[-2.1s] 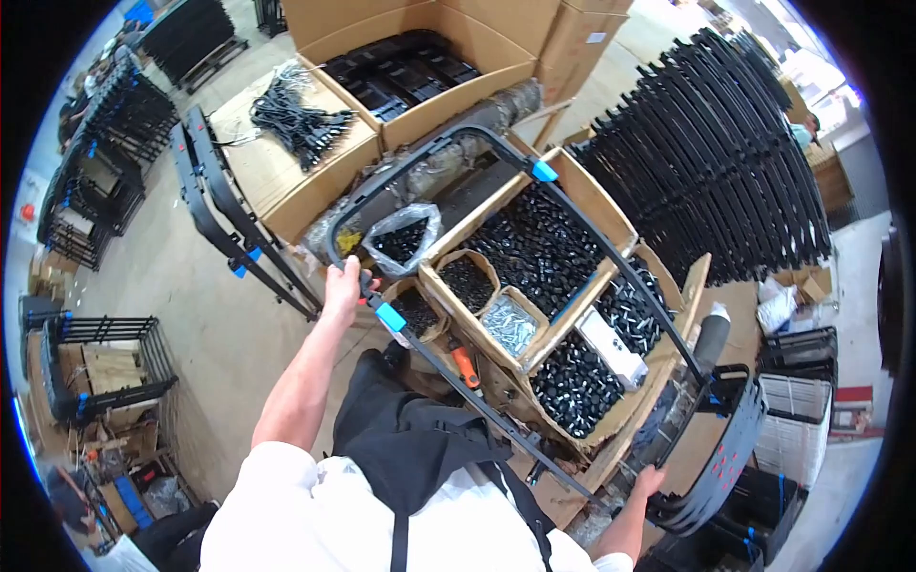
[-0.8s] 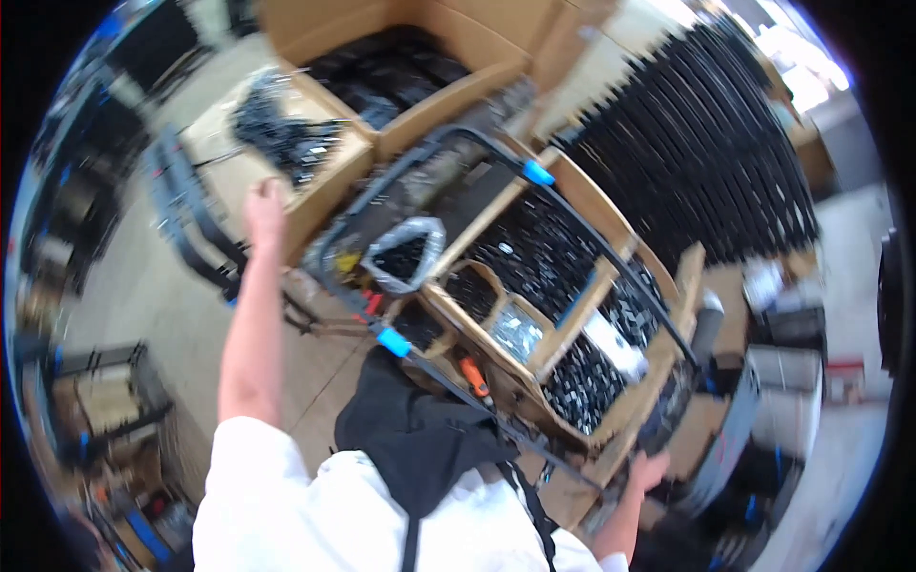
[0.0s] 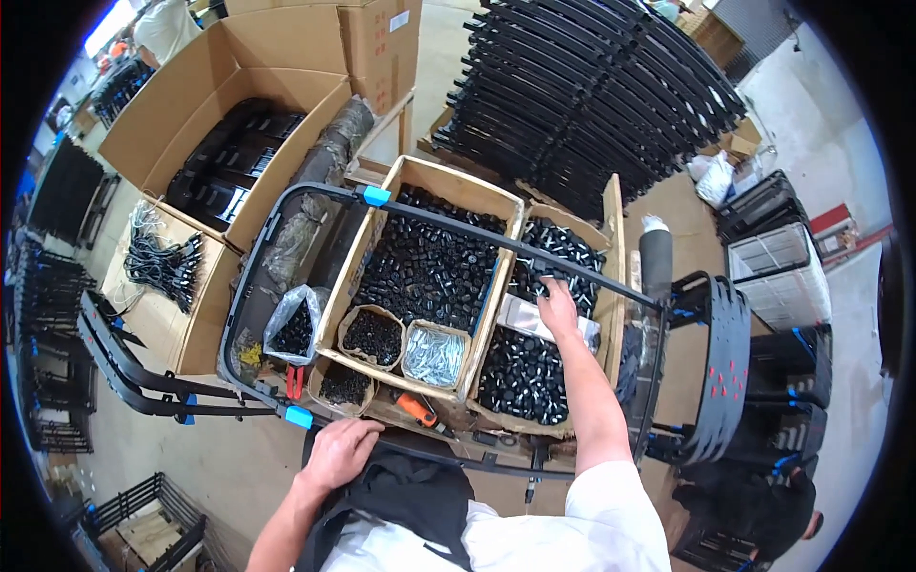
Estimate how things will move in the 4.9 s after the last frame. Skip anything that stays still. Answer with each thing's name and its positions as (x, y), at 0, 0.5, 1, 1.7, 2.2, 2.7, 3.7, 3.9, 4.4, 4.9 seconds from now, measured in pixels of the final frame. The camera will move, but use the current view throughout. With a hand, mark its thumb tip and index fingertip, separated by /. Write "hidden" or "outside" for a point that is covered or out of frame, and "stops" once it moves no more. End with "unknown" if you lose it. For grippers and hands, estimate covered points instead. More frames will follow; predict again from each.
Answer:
black threaded knob: hidden hidden hidden (402, 395) (391, 428) (381, 459) (454, 461) (468, 460) hidden hidden
black threaded knob: hidden hidden hidden hidden (497, 256) (532, 232) (527, 217) hidden hidden hidden
left hand: (373, 437)/(375, 431) (398, 449)/(396, 441) (405, 446)/(403, 438) (422, 418)/(412, 394) (373, 454)/(370, 437) (391, 471)/(384, 448) (454, 472)/(458, 450) (466, 474)/(473, 453) (483, 456)/(497, 447) (488, 440)/(494, 436)
right hand: (540, 298)/(542, 280) (520, 256)/(523, 242) (536, 246)/(536, 254) (422, 392)/(417, 382) (499, 267)/(498, 254) (537, 236)/(531, 221) (519, 210)/(531, 213) (527, 210)/(536, 200) (531, 215)/(538, 213) (526, 209)/(537, 205)

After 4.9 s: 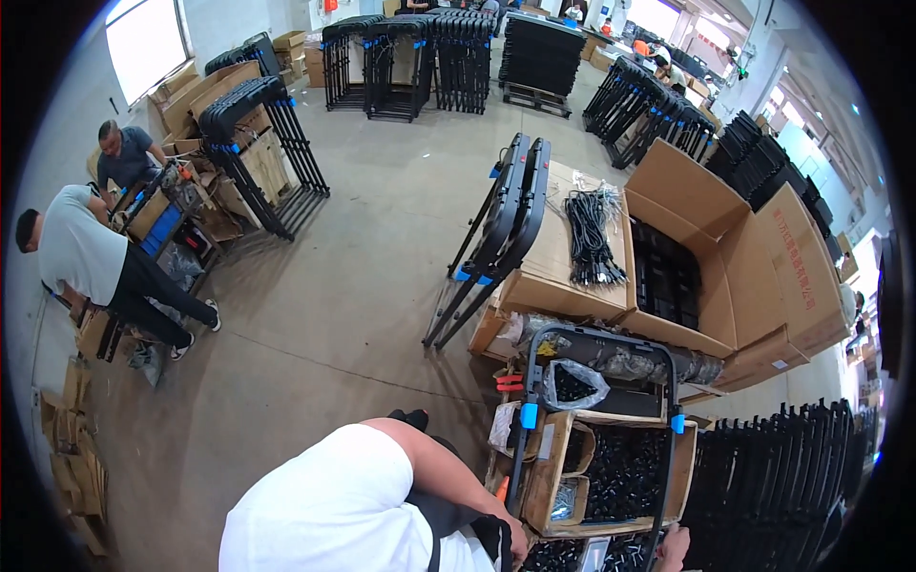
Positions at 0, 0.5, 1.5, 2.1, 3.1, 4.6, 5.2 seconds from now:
right hand: (674, 525)/(676, 531) (674, 528)/(674, 542) (657, 543)/(671, 542) (657, 545)/(659, 546) (658, 548)/(660, 548) (652, 540)/(659, 542) (659, 531)/(670, 531)

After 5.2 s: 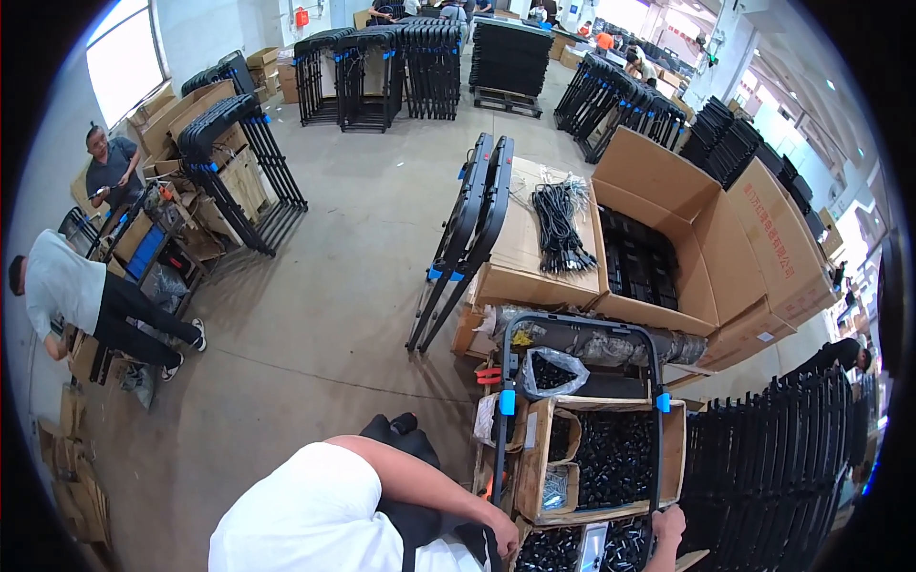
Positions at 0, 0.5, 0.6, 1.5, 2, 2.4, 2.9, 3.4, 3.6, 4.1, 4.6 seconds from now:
left hand: (499, 554)/(500, 559) (501, 537)/(527, 526) (505, 508)/(523, 497) (337, 396)/(338, 396) (347, 394)/(347, 396) (356, 388)/(356, 389) (355, 393)/(356, 394) (360, 386)/(362, 388) (384, 380)/(386, 381) (559, 255)/(561, 258) (540, 221)/(527, 221)
right hand: (658, 514)/(669, 513) (633, 510)/(646, 514) (589, 518)/(606, 516) outside outside outside (505, 571)/outside (491, 565)/(504, 569) (489, 548)/(507, 554) (495, 552)/(508, 558) (519, 553)/(519, 552)

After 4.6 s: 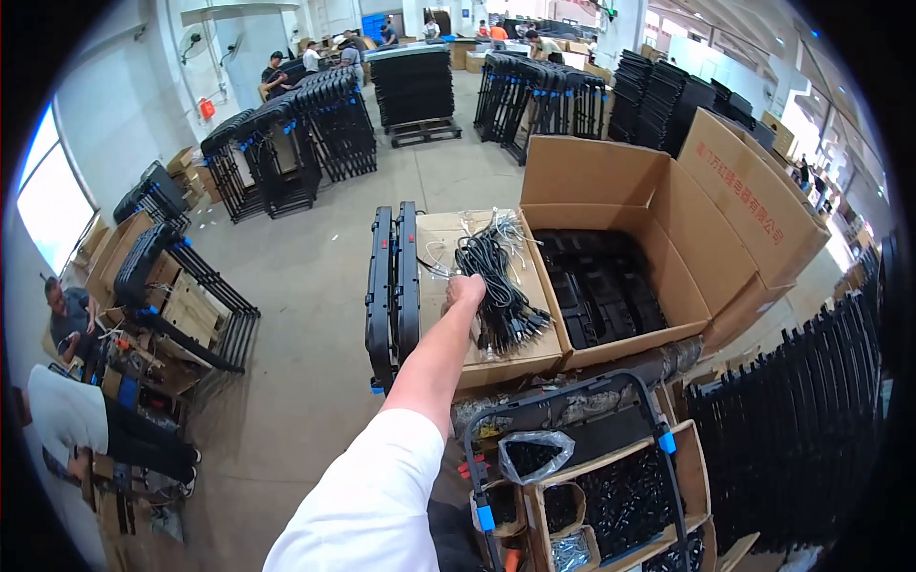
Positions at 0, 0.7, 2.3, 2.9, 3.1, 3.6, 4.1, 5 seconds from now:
black power cord with colored wire ends: (467, 283) (399, 259) (357, 488) (331, 476) (332, 488) (335, 491) (409, 515) (423, 479)
left hand: (461, 279)/(448, 282) (402, 256)/(410, 253) (327, 500)/(333, 484) (219, 388)/(209, 353) (260, 403)/(274, 387) (326, 441)/(344, 466) (425, 499)/(426, 502) (456, 456)/(457, 458)
right hand: outside (535, 513)/(543, 487) (434, 404)/(419, 388) (332, 481)/(324, 461) (331, 489)/(324, 471) (341, 509)/(342, 494) (395, 519)/(413, 519) (444, 470)/(421, 470)

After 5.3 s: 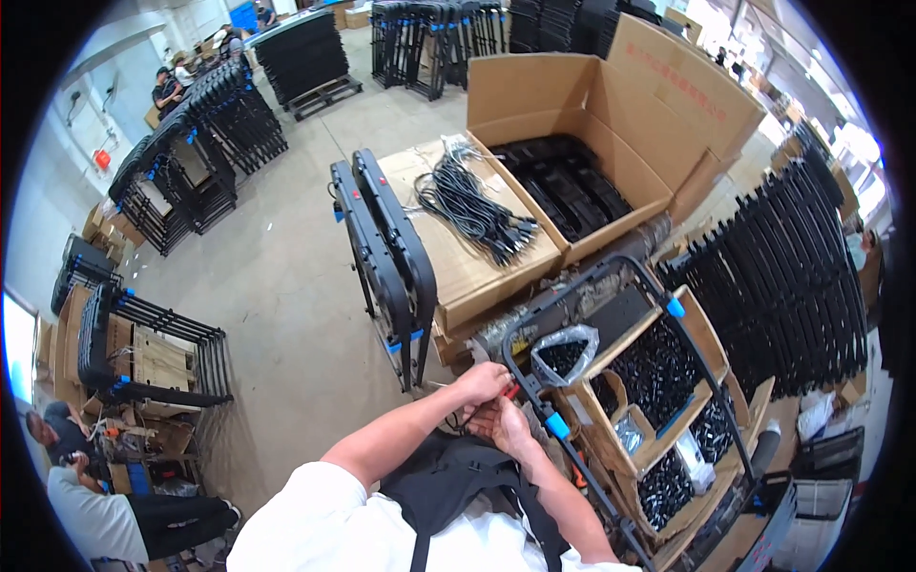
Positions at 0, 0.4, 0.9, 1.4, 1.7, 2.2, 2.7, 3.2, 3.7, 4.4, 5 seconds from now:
black power cord with colored wire ends: (472, 408) (494, 404) (505, 407) (505, 403) (491, 389) (486, 390) (507, 388) (514, 379) (530, 364) (536, 354) (542, 350)
left hand: (510, 379)/(507, 383) (512, 378)/(509, 382) (514, 379)/(514, 386) (515, 380)/(510, 384) (498, 391)/(491, 387) (492, 394)/(488, 400) (499, 395)/(498, 403) (493, 390)/(496, 392) (508, 383)/(510, 390) stops
right hand: (500, 395)/(475, 403) (506, 391)/(480, 398) (506, 391)/(482, 402) (512, 388)/(492, 390) (517, 383)/(502, 384) (519, 399)/(509, 410) (530, 362)/(526, 367) (565, 346)/(558, 348) (585, 313)/(579, 315) (549, 321)/(549, 324) (562, 335)/(557, 334)

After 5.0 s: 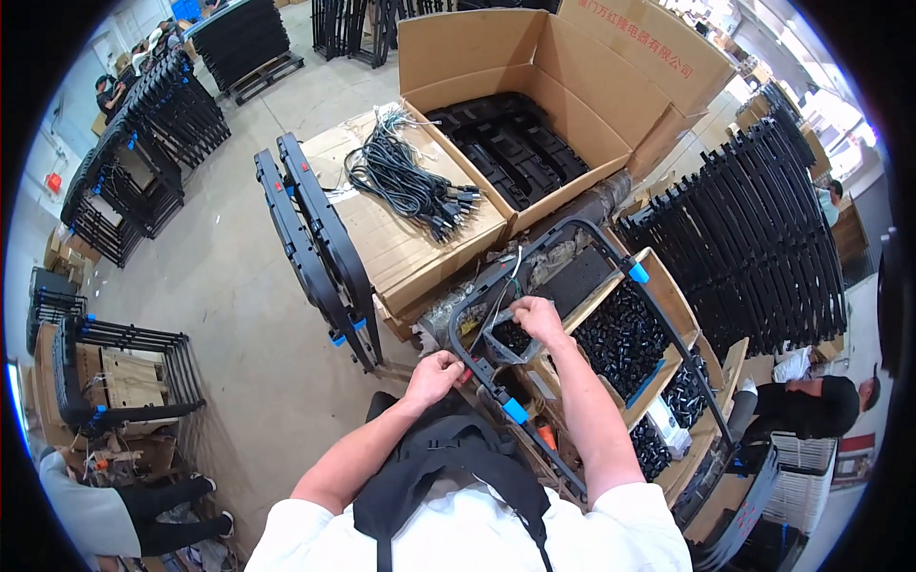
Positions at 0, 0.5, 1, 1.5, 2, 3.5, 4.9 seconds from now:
black power cord with colored wire ends: (490, 329) (478, 337) (473, 331) (481, 335) (479, 341) (453, 360) (454, 367)
right hand: (510, 310)/(506, 309) (500, 340)/(505, 335) (502, 324)/(512, 321) (535, 358)/(527, 355) (482, 410)/(478, 408) (455, 368)/(457, 361) (457, 373)/(455, 367)

